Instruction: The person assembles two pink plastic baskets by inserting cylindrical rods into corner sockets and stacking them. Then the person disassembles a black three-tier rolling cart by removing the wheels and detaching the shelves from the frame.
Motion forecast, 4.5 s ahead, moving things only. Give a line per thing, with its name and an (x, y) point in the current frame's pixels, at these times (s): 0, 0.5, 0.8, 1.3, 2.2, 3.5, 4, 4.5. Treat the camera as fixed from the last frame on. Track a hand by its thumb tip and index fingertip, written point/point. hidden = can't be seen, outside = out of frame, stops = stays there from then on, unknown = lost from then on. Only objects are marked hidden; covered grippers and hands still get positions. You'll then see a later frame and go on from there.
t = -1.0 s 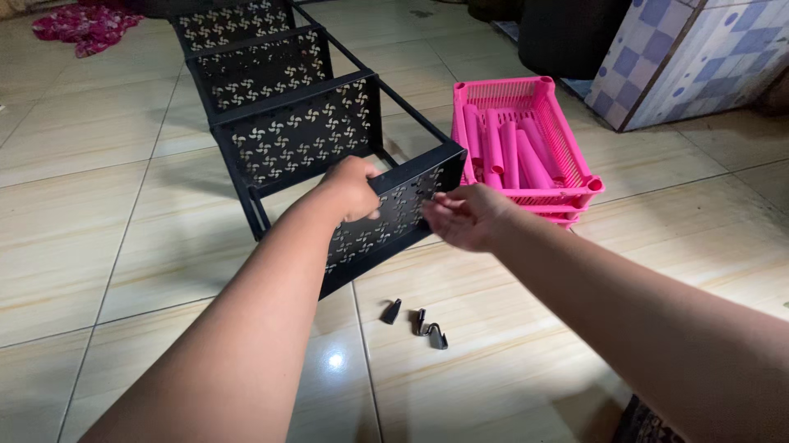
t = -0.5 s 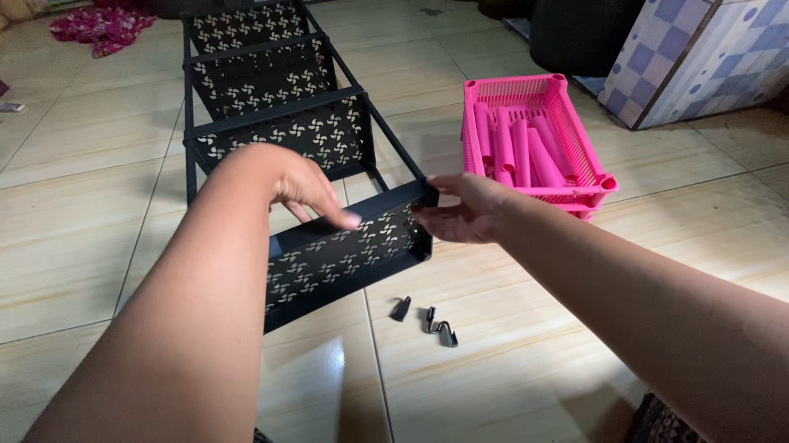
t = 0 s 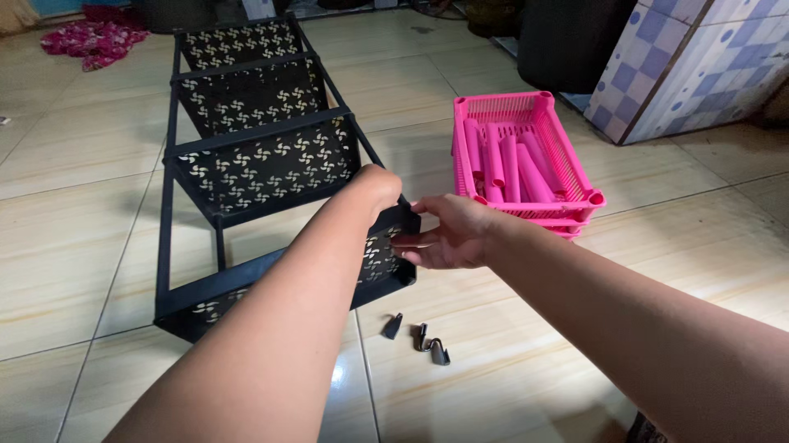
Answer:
black plastic cart frame: (256, 129) (259, 126) (260, 130) (263, 125) (255, 116) (259, 76) (268, 73) (275, 64)
black perforated shelf tray: (351, 273) (354, 267) (357, 268) (361, 264) (365, 264) (339, 199) (341, 193) (336, 199)
left hand: (391, 190)/(392, 190) (402, 194)/(401, 204) (403, 196)/(402, 205) (404, 191)/(407, 199) (406, 164)/(410, 172) (224, 96)/(245, 103) (239, 99)/(249, 102) (265, 56)/(221, 44)
right hand: (416, 205)/(407, 220) (408, 203)/(394, 220) (403, 201)/(397, 215) (405, 196)/(407, 212) (422, 208)/(417, 224) (413, 101)/(397, 107) (423, 101)/(418, 95) (411, 119)/(400, 115)

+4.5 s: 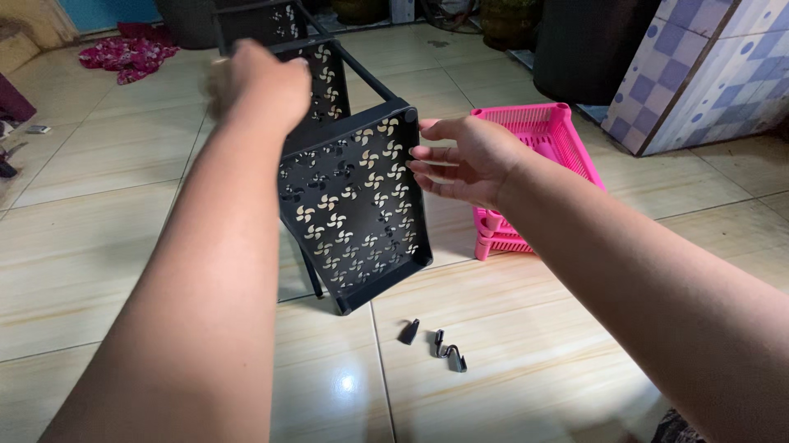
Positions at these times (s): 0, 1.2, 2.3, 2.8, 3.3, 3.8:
black plastic cart frame: (308, 80) (282, 88) (278, 104) (240, 98) (245, 120) (245, 120)
black perforated shelf tray: (355, 207) (370, 229) (398, 215) (401, 184) (403, 228) (405, 231)
left hand: (293, 72)/(253, 61) (409, 106)/(405, 123) (391, 100)/(395, 109) (302, 120)/(307, 125) (382, 157)/(377, 179) (398, 266)/(403, 283)
right hand: (429, 132)/(418, 128) (410, 114)/(399, 141) (437, 104)/(442, 120) (389, 146)/(396, 130) (399, 300)/(389, 244) (425, 297)/(406, 274)

